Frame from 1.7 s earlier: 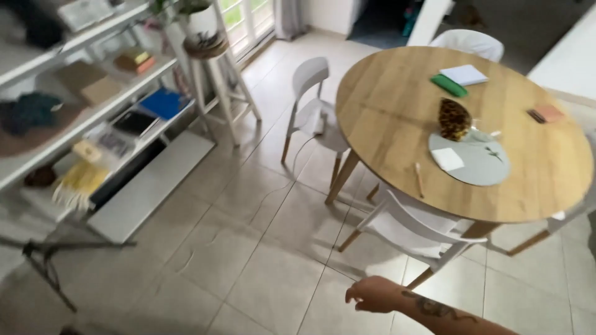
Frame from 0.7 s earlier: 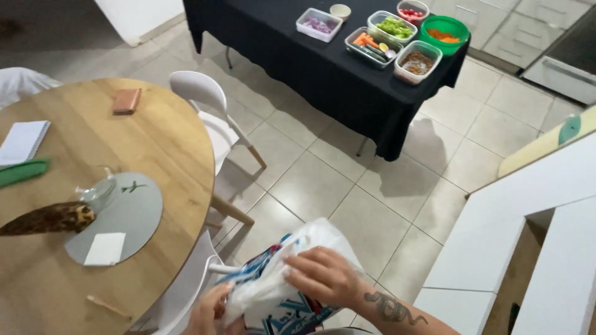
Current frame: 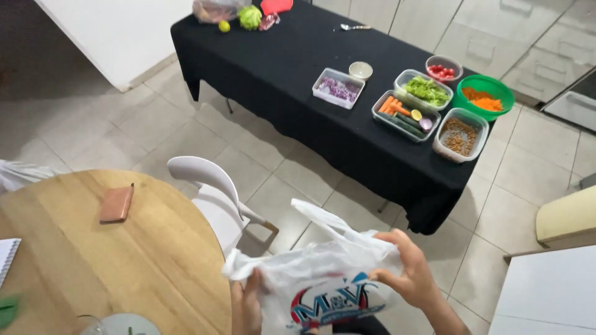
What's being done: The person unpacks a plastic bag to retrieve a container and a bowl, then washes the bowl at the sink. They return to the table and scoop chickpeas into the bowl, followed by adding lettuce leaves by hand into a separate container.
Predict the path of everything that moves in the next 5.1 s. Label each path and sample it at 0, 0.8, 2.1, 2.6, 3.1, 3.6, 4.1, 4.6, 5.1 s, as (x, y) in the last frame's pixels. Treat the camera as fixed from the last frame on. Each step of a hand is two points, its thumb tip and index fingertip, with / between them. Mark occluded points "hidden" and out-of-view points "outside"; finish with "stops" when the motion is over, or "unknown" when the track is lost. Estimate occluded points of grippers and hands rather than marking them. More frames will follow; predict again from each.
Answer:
white printed plastic shopping bag: (317, 279) outside (268, 10) (282, 21) (280, 4) (280, 14) (279, 6) (276, 1) outside
left hand: (258, 270)/(257, 262) outside outside (283, 17)/(285, 20) (282, 5)/(288, 10) (293, 17)/(300, 19) (287, 3)/(293, 5) outside outside
right hand: (375, 263)/(376, 240) outside (276, 19)/(284, 14) (286, 34)/(285, 29) (275, 16)/(292, 10) (295, 2)/(299, 5) (294, 4)/(297, 1) (295, 7)/(296, 7) (294, 1)/outside

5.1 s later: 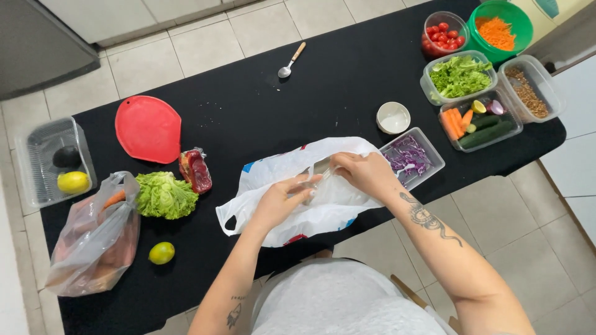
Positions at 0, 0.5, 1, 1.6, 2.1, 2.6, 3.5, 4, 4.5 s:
clear square plastic lid: (333, 186) (347, 170) (371, 107) (364, 87) stops
left hand: (316, 192)/(315, 178) (290, 166)/(296, 162) (312, 169)/(309, 172) (306, 157)/(298, 150) (306, 179)/(303, 179) (316, 188)/(306, 176) (313, 210)/(312, 181) (288, 195)/(300, 173) (300, 171)/(299, 163)
right hand: (338, 169)/(338, 166) (394, 152)/(407, 149) (381, 105)/(386, 110) (386, 90)/(388, 86) (326, 171)/(317, 172) (327, 180)/(324, 182) (333, 189)/(333, 189) (360, 181)/(345, 181) (329, 171)/(316, 171)

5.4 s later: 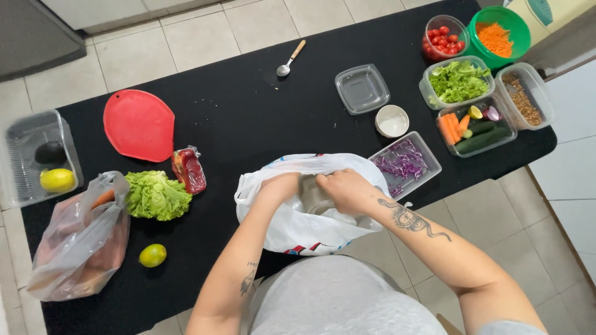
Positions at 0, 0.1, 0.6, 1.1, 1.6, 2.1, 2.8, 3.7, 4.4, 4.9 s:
white printed plastic shopping bag: (307, 205) (306, 206) (310, 208) (311, 205) (307, 202) (301, 201) (302, 195) (300, 188) (301, 194) (297, 203)
clear square plastic container: hidden hidden hidden (326, 196) (326, 196) (321, 182) (372, 63) (365, 84) stops
left hand: (297, 184)/(304, 180) (299, 184)/(307, 180) (310, 173)/(310, 174) (312, 187)/(309, 178) (319, 189)/(313, 181) (305, 133)/(312, 156) (320, 147)/(315, 156) (314, 163)/(301, 155) (305, 260)/(311, 256) (298, 258)/(292, 232)
right hand: (344, 198)/(324, 185) (343, 199)/(324, 187) (343, 204)/(324, 189) (321, 179)/(328, 182) (335, 180)/(330, 175) (334, 170)/(332, 166) (392, 79)/(404, 82) (348, 189)/(352, 168) (349, 223)/(340, 205) (326, 212)/(321, 208)

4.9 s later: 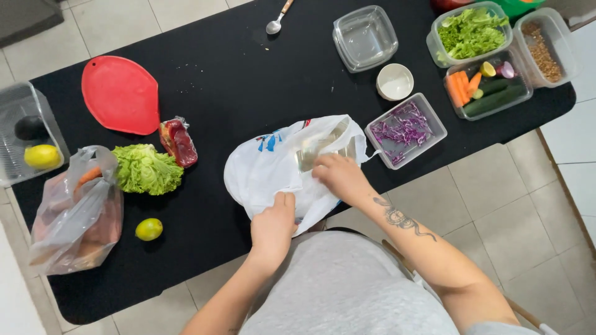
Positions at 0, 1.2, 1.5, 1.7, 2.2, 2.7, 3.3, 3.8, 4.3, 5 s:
stack of small cups in thin plastic wrap: hidden hidden hidden hidden hidden hidden hidden hidden (321, 188) (326, 154)
left hand: (293, 228)/(285, 202) (300, 189)/(304, 187) (300, 223)/(298, 204) (290, 229)/(287, 215) (287, 213)/(292, 212) (313, 210)/(306, 191) (282, 218)/(289, 222) (292, 216)/(286, 222) (307, 215)/(300, 212) (305, 183)/(309, 169)
right hand: (322, 181)/(316, 177) (336, 177)/(339, 168) (332, 204)/(324, 192) (336, 210)/(325, 191) (334, 209)/(321, 193) (351, 181)/(357, 176) (327, 209)/(331, 206) (313, 212)/(325, 210) (327, 198)/(343, 199) (313, 174)/(343, 137)

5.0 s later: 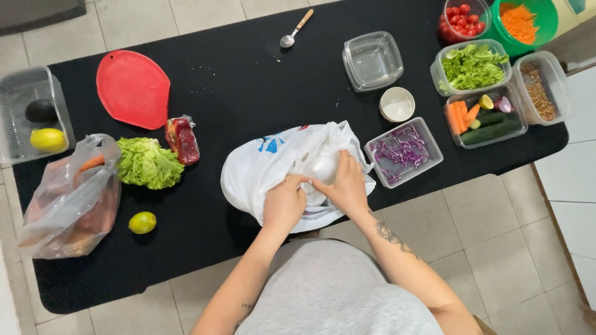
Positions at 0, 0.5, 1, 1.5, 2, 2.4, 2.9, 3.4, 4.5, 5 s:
small translucent sauce cup: hidden hidden hidden hidden (336, 171) (331, 168) (348, 167) (359, 112) (348, 116) (348, 116)
left hand: (301, 192)/(306, 178) (289, 153)/(295, 157) (309, 183)/(309, 158) (313, 181)/(320, 158) (316, 179)/(319, 166) (319, 177)/(320, 163) (318, 177)/(319, 163) (324, 172)/(327, 162) (286, 219)/(288, 220) (282, 211)/(285, 203)
right hand: (310, 184)/(342, 152) (321, 187)/(319, 151) (312, 181)/(329, 158) (322, 180)/(333, 159) (329, 181)/(339, 157) (319, 176)/(329, 153) (339, 176)/(345, 150) (360, 119)/(362, 98) (324, 209)/(319, 205) (306, 205)/(299, 204)

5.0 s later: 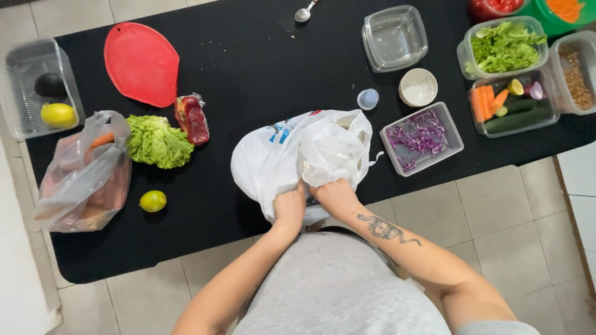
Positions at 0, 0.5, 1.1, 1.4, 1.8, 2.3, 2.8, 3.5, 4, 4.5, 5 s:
stack of small cups in thin plastic wrap: (331, 154) (331, 154) (324, 200) (363, 181) (325, 159) (334, 160) (326, 166) (311, 161) (302, 159) (301, 159) (326, 149)
left hand: (294, 196)/(297, 188) (289, 196)/(293, 191) (304, 216)/(313, 193) (303, 198)/(306, 173) (331, 175)/(324, 170) (309, 174)/(310, 142) (298, 187)/(305, 151) (283, 174)/(280, 134) (257, 166)/(252, 131) (284, 187)/(282, 139) (310, 162)/(314, 149)
right hand: (319, 191)/(312, 190) (318, 194)/(316, 192) (322, 208)/(322, 188) (360, 187)/(367, 167) (330, 169)/(324, 143) (326, 192)/(320, 191) (380, 185)/(376, 174) (371, 174)/(362, 146) (354, 144)/(344, 132) (343, 157)/(340, 152) (366, 176)/(366, 166)

